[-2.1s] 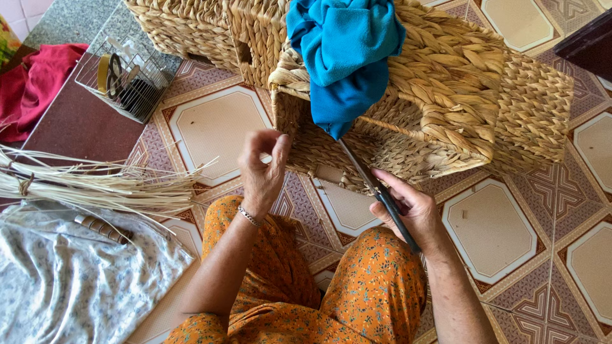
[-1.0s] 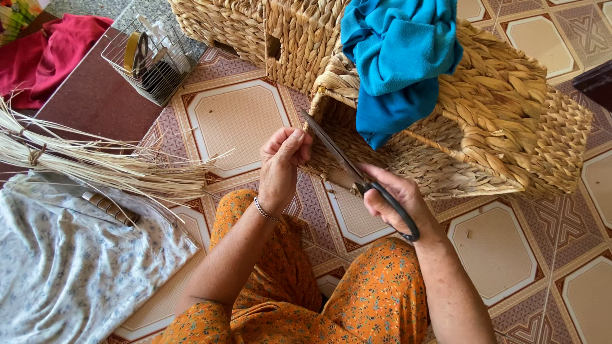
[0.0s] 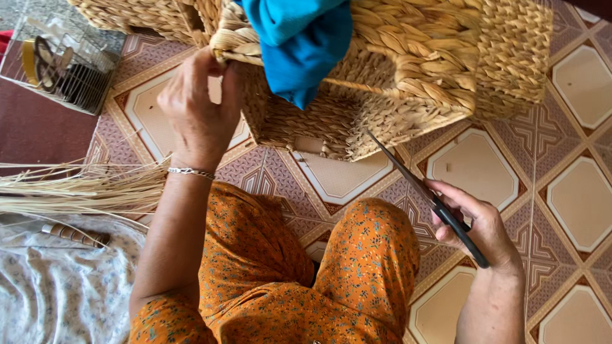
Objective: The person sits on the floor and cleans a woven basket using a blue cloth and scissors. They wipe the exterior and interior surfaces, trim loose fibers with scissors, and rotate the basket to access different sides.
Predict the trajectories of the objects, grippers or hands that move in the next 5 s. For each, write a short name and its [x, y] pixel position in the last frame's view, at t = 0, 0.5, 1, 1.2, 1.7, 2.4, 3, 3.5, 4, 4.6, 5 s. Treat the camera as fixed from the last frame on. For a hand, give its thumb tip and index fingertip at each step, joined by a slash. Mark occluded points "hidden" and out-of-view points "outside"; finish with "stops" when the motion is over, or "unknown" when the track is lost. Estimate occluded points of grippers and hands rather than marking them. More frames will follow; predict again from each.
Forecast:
woven rectangular basket: [354, 67] [350, 80] [335, 81] [336, 82] [338, 81] [342, 79] [336, 75] [333, 80] [337, 63] [381, 63] [373, 74]
blue cloth: [301, 40] [301, 40] [301, 40] [301, 40] [301, 40] [301, 40] [301, 40] [301, 40] [301, 40] [304, 22] [488, 24]
large black-handled scissors: [432, 201] [440, 215] [427, 230] [427, 230] [416, 225] [392, 204] [383, 188] [389, 215] [417, 207] [451, 274] [451, 274]
left hand: [229, 62]/[219, 55] [249, 115]/[215, 100] [373, 155]/[373, 151] [373, 157]/[373, 155] [374, 159]/[373, 156] [373, 157]/[369, 157] [368, 152]/[367, 152] [304, 163]/[307, 156] [258, 129]/[220, 88] [307, 144]/[257, 91] [300, 136]/[298, 96]
right hand: [432, 234]/[433, 185] [452, 238]/[434, 196] [436, 248]/[426, 218] [437, 250]/[423, 217] [427, 241]/[415, 214] [393, 211]/[393, 198] [386, 193]/[379, 198] [392, 225]/[392, 210] [415, 208]/[430, 193] [278, 60]/outside [501, 0]/outside

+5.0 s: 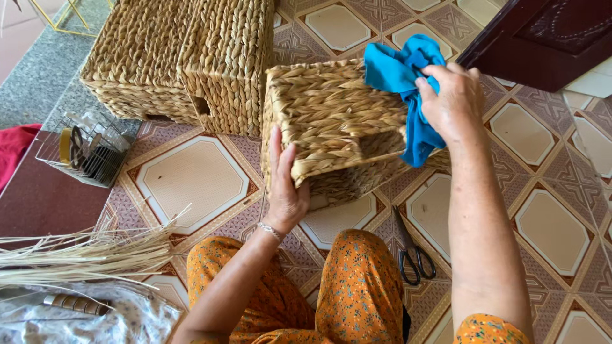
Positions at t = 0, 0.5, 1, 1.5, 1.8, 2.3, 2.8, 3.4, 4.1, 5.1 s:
woven rectangular basket: [344, 129] [355, 127] [329, 127] [330, 127] [358, 132] stops
blue cloth: [411, 91] [274, 97] [388, 98] [384, 92] [365, 88] [405, 89] stops
large black-handled scissors: [409, 248] [409, 248] [409, 248] [409, 248] [409, 248] [417, 242] [414, 241] [439, 190] [403, 172] [411, 163]
left hand: [296, 176]/[294, 141] [278, 153]/[273, 131] [282, 168]/[276, 139] [285, 173]/[273, 130] [329, 149]/[333, 126] [341, 118]/[343, 121] [337, 113]/[337, 113] [345, 112]/[344, 113] [340, 115]/[337, 114] [307, 100]/[305, 112]
right hand: [414, 77]/[422, 69] [278, 132]/[287, 104] [383, 97]/[388, 86] [382, 76]/[388, 63] [365, 108]/[367, 70] [417, 230]/[424, 222] [411, 253]/[423, 249] [440, 226]/[460, 181] [409, 199]/[405, 151] [417, 199]/[418, 148]

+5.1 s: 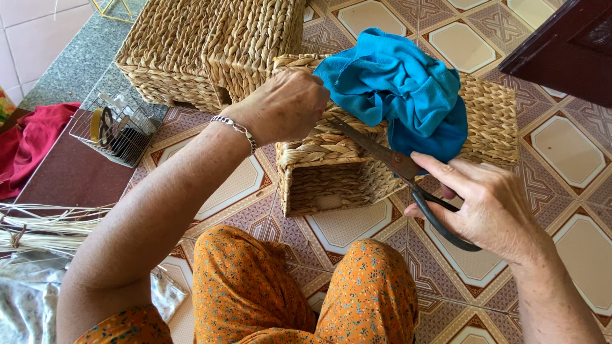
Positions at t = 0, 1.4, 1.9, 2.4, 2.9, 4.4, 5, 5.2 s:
woven rectangular basket: [354, 136] [354, 136] [354, 136] [365, 128] [363, 129] [374, 161] [346, 187] [316, 208]
blue cloth: [400, 91] [400, 91] [400, 91] [400, 91] [400, 91] [468, 174] [444, 181] [400, 194]
large black-handled scissors: [406, 174] [393, 166] [526, 165] [422, 248] [418, 262] stops
left hand: [308, 98]/[304, 110] [290, 80]/[280, 85] [296, 112]/[263, 42] [295, 108]/[299, 82] [288, 103]/[298, 70] [281, 158]/[283, 99] [263, 165]/[235, 133] [260, 256]/[263, 223]
right hand: [408, 213]/[414, 157] [407, 196]/[401, 150] [505, 184]/[511, 174] [415, 261]/[430, 250] [424, 144]/[479, 76] [503, 156]/[502, 146] [460, 160]/[463, 148] [406, 175]/[410, 158]

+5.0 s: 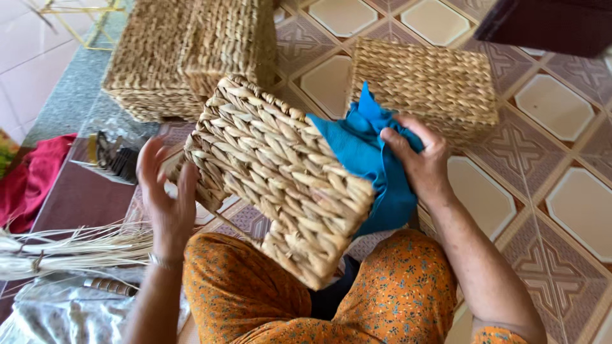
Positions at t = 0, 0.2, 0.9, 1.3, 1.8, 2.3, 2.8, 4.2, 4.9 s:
woven rectangular basket: [282, 180] [239, 206] [215, 229] [260, 204] [310, 189] [321, 187] [315, 187] [318, 188] [321, 184]
blue cloth: [373, 158] [323, 179] [320, 199] [350, 193] [379, 176] [246, 191] [342, 155] [363, 191] [259, 186]
left hand: [191, 171]/[154, 145] [195, 262]/[202, 228] [115, 289]/[133, 275] [171, 245]/[184, 238] [233, 209]/[250, 203] [233, 204]/[251, 198] [239, 199]/[246, 189] [244, 200]/[254, 192] [242, 206]/[249, 199]
right hand: [384, 135]/[389, 121] [329, 159]/[332, 141] [322, 176]/[338, 163] [357, 182]/[368, 170] [389, 174]/[405, 152] [250, 212]/[242, 196] [340, 160]/[346, 148] [384, 203]/[383, 186] [272, 195]/[272, 184]

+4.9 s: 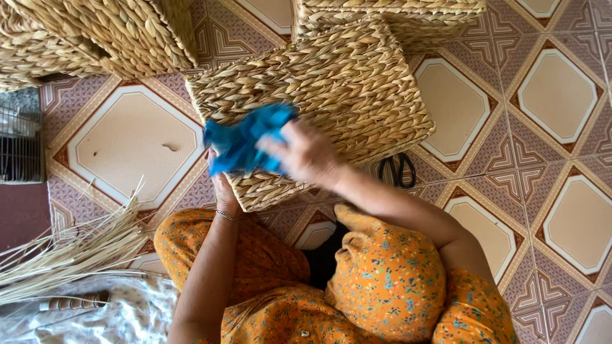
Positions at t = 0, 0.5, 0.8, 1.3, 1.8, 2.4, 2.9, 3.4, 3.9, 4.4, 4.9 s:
woven rectangular basket: [311, 110] [307, 120] [308, 124] [309, 116] [308, 119] [321, 117] [316, 119] [306, 114] [306, 109] [310, 123] [312, 112]
blue cloth: [249, 141] [373, 74] [333, 80] [332, 97] [366, 66] [238, 114] [308, 99] [382, 88] [255, 134] [354, 64] [272, 89]
left hand: [221, 157]/[226, 144] [216, 153]/[221, 137] [219, 150]/[222, 135] [219, 149]/[223, 135] [222, 149]/[224, 136] [234, 154]/[227, 140] [218, 152]/[221, 139] [216, 149]/[221, 136] [215, 151]/[214, 137] stops
right hand: [266, 145]/[262, 131] [397, 43]/[398, 33] [399, 23]/[389, 12] [333, 145]/[329, 81] [369, 62]/[376, 45] [254, 114]/[242, 110] [315, 122]/[307, 110] [403, 93]/[403, 81] [272, 180]/[266, 154] [343, 71]/[355, 67] [280, 88]/[289, 84]

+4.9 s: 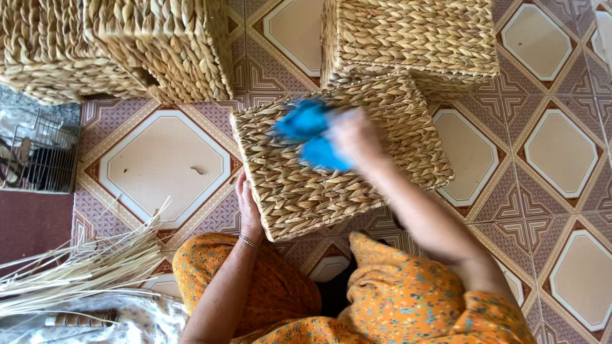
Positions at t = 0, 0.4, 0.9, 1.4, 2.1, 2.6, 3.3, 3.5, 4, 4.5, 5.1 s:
blue cloth: [311, 134] [382, 133] [359, 159] [321, 179] [355, 156] [351, 160] [279, 159] [297, 142] [283, 170] [430, 161] [363, 165]
left hand: [244, 183]/[246, 171] [249, 185]/[250, 173] [244, 184]/[248, 171] [239, 179]/[246, 169] [336, 170]/[332, 144] [344, 161]/[346, 137] [249, 177]/[248, 158] [258, 180]/[244, 159] [259, 183]/[250, 161] [260, 185]/[248, 164] [257, 183]/[243, 161]
right hand: [318, 134]/[326, 131] [379, 148]/[391, 151] [376, 166]/[381, 155] [331, 200]/[338, 194] [382, 148]/[374, 106] [341, 175]/[357, 120] [282, 187]/[278, 146] [309, 143]/[298, 127] [298, 186]/[299, 158] [440, 163]/[456, 138] [370, 161]/[372, 144]

